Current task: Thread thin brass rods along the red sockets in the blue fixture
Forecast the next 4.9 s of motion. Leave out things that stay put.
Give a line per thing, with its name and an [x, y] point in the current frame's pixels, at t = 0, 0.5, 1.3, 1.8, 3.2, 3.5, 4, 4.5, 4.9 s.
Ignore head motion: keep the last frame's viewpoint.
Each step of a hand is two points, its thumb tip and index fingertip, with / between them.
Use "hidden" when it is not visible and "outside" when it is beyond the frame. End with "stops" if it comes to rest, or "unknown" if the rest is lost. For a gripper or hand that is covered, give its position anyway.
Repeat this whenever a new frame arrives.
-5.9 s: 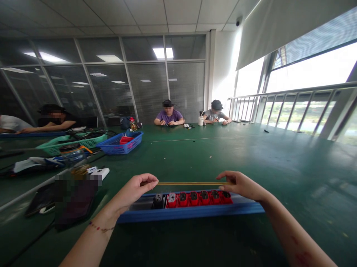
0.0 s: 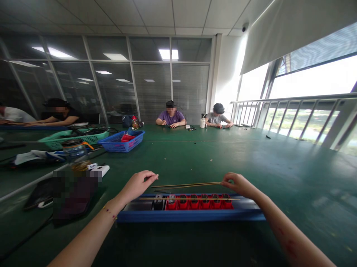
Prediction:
thin brass rod: [187, 185] [187, 185] [187, 185] [189, 184] [191, 175] [193, 181] [193, 192] stops
thin brass rod: [190, 187] [185, 188] [188, 188] [188, 186] [191, 176] [192, 182] [192, 193] stops
thin brass rod: [189, 198] [193, 199] [188, 184] [188, 185] [191, 177] [192, 184] [192, 195] stops
left hand: [157, 177]/[158, 181] [156, 199]/[156, 202] [156, 186]/[155, 188] [160, 186]/[159, 187] [165, 178]/[166, 182] [162, 184]/[165, 184] [161, 189]/[160, 190] [163, 193]/[160, 194] [162, 193]/[159, 195]
right hand: [222, 183]/[224, 186] [215, 186]/[215, 184] [220, 177]/[222, 181] [215, 181]/[217, 181] [220, 179]/[218, 179] [224, 177]/[221, 182] [222, 191]/[223, 191] [224, 195]/[226, 194] [225, 195]/[226, 194]

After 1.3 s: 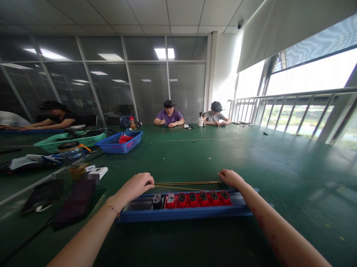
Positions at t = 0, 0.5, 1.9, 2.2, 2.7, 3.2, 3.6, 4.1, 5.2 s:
thin brass rod: [187, 184] [187, 182] [189, 173] [190, 180] [191, 191] [191, 191] [191, 192] [190, 192] [182, 176]
thin brass rod: [187, 187] [187, 184] [189, 175] [190, 180] [191, 191] [191, 193] [192, 194] [190, 194] [186, 194]
thin brass rod: [187, 182] [187, 183] [189, 176] [190, 182] [191, 193] [191, 195] [191, 195] [190, 197] [186, 197]
left hand: [155, 185]/[154, 188] [159, 185]/[158, 186] [164, 178]/[165, 182] [160, 183]/[164, 183] [159, 188]/[159, 190] [161, 192]/[158, 194] [161, 193]/[158, 194] [159, 190]/[157, 194] [160, 179]/[159, 181]
right hand: [218, 174]/[220, 178] [214, 179]/[216, 178] [218, 176]/[216, 176] [222, 174]/[219, 179] [220, 188]/[222, 188] [222, 192]/[224, 191] [223, 192]/[224, 191] [223, 190]/[223, 190] [229, 192]/[230, 193]

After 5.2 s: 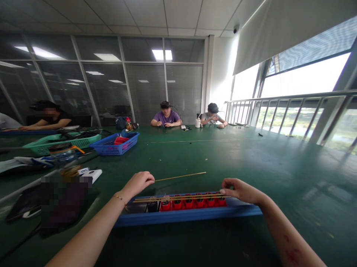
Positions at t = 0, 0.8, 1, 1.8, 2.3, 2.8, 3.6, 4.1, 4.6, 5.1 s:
thin brass rod: [177, 177] [180, 181] [180, 182] [178, 181] [178, 181] [178, 181] [181, 182] [185, 175] [186, 188] [187, 194]
thin brass rod: [181, 196] [194, 185] [196, 179] [179, 184] [179, 183] [180, 183] [181, 183] [185, 175] [186, 190] [187, 195]
thin brass rod: [180, 199] [180, 199] [180, 199] [187, 198] [189, 197] [179, 182] [181, 184] [185, 176] [186, 192] [187, 197]
left hand: [155, 181]/[155, 183] [154, 184]/[156, 186] [154, 185]/[156, 185] [151, 202]/[155, 197] [146, 198]/[151, 198] [145, 182]/[146, 184] [150, 186]/[156, 186] [154, 180]/[157, 181] [155, 188]/[155, 192] [157, 192]/[157, 194]
right hand: [224, 193]/[225, 194] [232, 169]/[233, 178] [234, 169]/[234, 177] [208, 183]/[208, 182] [207, 182]/[205, 181] [209, 174]/[208, 175] [210, 181]/[206, 181] [215, 175]/[212, 174] [222, 186]/[219, 186] [219, 191]/[218, 191]

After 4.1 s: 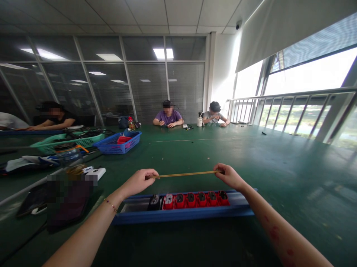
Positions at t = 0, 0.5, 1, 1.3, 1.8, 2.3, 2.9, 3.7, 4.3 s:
thin brass rod: [187, 174] [188, 187] [189, 192] [189, 193] [189, 193] [187, 188] [183, 180] stops
thin brass rod: [187, 174] [188, 189] [189, 194] [189, 195] [189, 195] [186, 195] [182, 195] [199, 177] [183, 186]
thin brass rod: [187, 175] [188, 191] [189, 195] [189, 197] [189, 197] [184, 198] [184, 198] [184, 198] [190, 198]
left hand: [156, 179]/[159, 180] [157, 187]/[158, 191] [160, 190]/[160, 193] [159, 192]/[160, 198] [159, 194]/[159, 196] [152, 191]/[153, 195] [157, 181]/[156, 183] [150, 178]/[152, 179] [149, 200]/[153, 200]
right hand: [217, 174]/[214, 173] [224, 185]/[221, 185] [221, 190]/[220, 191] [222, 190]/[218, 190] [222, 191]/[219, 190] [224, 182]/[222, 182] [227, 190]/[228, 192] [235, 170]/[237, 179] [213, 183]/[215, 182]

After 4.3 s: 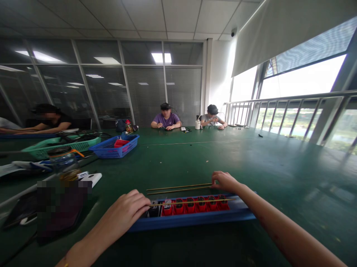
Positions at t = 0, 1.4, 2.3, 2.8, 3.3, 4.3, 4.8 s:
thin brass rod: [181, 187] [182, 188] [187, 191] [189, 198] [189, 198] [176, 177] [187, 190]
thin brass rod: [182, 190] [181, 189] [186, 192] [188, 199] [188, 200] [181, 200] [187, 196]
thin brass rod: [190, 202] [182, 189] [186, 195] [188, 201] [188, 202] [183, 203] [183, 203]
left hand: [147, 206]/[152, 206] [152, 190]/[157, 190] [154, 191]/[155, 190] [157, 200]/[157, 196] [155, 198]/[154, 201] [140, 169]/[141, 167] [156, 189]/[156, 190]
right hand: [212, 187]/[214, 185] [215, 189]/[209, 187] [223, 187]/[219, 188] [222, 194]/[221, 195] [222, 195]/[220, 196] [226, 197]/[227, 196] [230, 187]/[232, 194]

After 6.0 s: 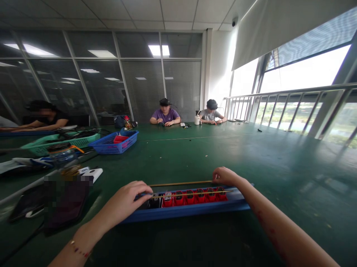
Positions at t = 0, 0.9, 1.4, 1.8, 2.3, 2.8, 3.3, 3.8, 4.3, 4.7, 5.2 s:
thin brass rod: [182, 182] [182, 182] [187, 182] [187, 182] [188, 170] [189, 185] [189, 189] [189, 190] [189, 191] [190, 191] [211, 176]
thin brass rod: [183, 184] [181, 184] [186, 183] [187, 183] [189, 172] [189, 186] [189, 190] [189, 191] stops
thin brass rod: [189, 194] [180, 179] [186, 183] [187, 183] [189, 172] [189, 188] [189, 191] [189, 193] [190, 194] stops
left hand: [152, 193]/[154, 194] [145, 178]/[146, 180] [163, 184]/[162, 185] [156, 184]/[162, 184] [158, 175]/[161, 176] [159, 185]/[160, 189] [159, 186]/[156, 191] [159, 189]/[158, 195] [159, 191]/[157, 195] [158, 191]/[156, 196] [158, 191]/[156, 192]
right hand: [214, 182]/[215, 181] [214, 181]/[214, 180] [211, 183]/[214, 181] [217, 181]/[213, 181] [219, 175]/[217, 174] [221, 183]/[220, 184] [218, 186]/[221, 187] [220, 189]/[221, 189] [221, 186]/[221, 189] [223, 184]/[228, 193] [244, 165]/[245, 174]

